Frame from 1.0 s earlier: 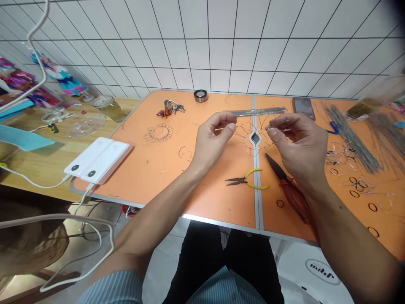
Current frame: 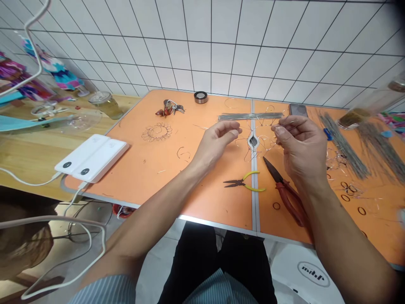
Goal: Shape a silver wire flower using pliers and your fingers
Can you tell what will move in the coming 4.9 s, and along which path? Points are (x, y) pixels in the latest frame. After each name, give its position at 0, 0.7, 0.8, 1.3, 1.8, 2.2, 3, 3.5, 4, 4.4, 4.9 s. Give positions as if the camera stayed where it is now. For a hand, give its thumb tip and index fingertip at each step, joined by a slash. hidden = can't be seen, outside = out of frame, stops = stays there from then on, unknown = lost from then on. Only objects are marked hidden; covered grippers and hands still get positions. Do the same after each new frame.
silver wire flower: (258, 137) (260, 138) (260, 138) (260, 140) (260, 140) (257, 138) (247, 148) stops
left hand: (238, 132)/(240, 127) (251, 139)/(248, 136) (251, 140)/(248, 137) (247, 142)/(248, 137) (257, 146)/(252, 141) (253, 142)/(249, 136) (253, 139)/(246, 145) (255, 141)/(247, 148) (251, 142)/(247, 148) stops
right hand: (271, 127)/(281, 123) (271, 126)/(281, 122) (271, 125)/(281, 122) (271, 126)/(280, 123) (269, 126)/(278, 123) (267, 128)/(276, 125) (253, 140)/(257, 137) (257, 137)/(260, 135) (258, 139)/(259, 138) (262, 134)/(262, 136) (262, 136)/(263, 138)

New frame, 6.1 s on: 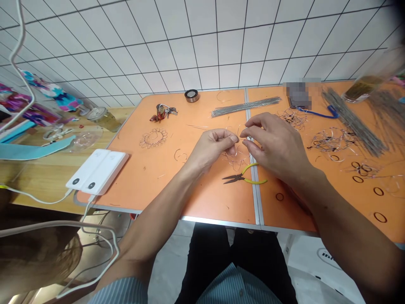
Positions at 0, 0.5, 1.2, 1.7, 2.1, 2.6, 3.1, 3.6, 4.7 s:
left hand: (242, 136)/(235, 146) (242, 135)/(236, 145) (241, 137)/(238, 143) (235, 132)/(234, 137) (238, 126)/(237, 139) (238, 120)/(238, 138) (235, 127)/(238, 137) (241, 135)/(236, 143) (240, 130)/(229, 140)
right hand: (251, 137)/(242, 139) (248, 138)/(241, 137) (249, 136)/(239, 138) (248, 137)/(245, 123) (250, 138)/(245, 124) (250, 136)/(247, 123) (249, 136)/(247, 124) (245, 139)/(243, 127) (249, 132)/(249, 134)

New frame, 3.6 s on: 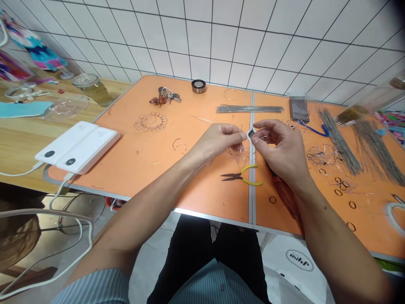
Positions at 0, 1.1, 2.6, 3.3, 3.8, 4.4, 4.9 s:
silver wire flower: (242, 144) (244, 142) (244, 146) (245, 144) (249, 139) (254, 132) (246, 142)
left hand: (252, 135)/(245, 142) (253, 130)/(238, 138) (252, 135)/(246, 143) (246, 133)/(247, 142) (249, 112)/(244, 129) (248, 132)/(246, 130) (255, 133)/(247, 139)
right hand: (252, 140)/(253, 128) (258, 135)/(257, 136) (252, 140)/(252, 145) (252, 140)/(252, 144) (258, 130)/(261, 137) (265, 125)/(269, 131) (253, 134)/(257, 140)

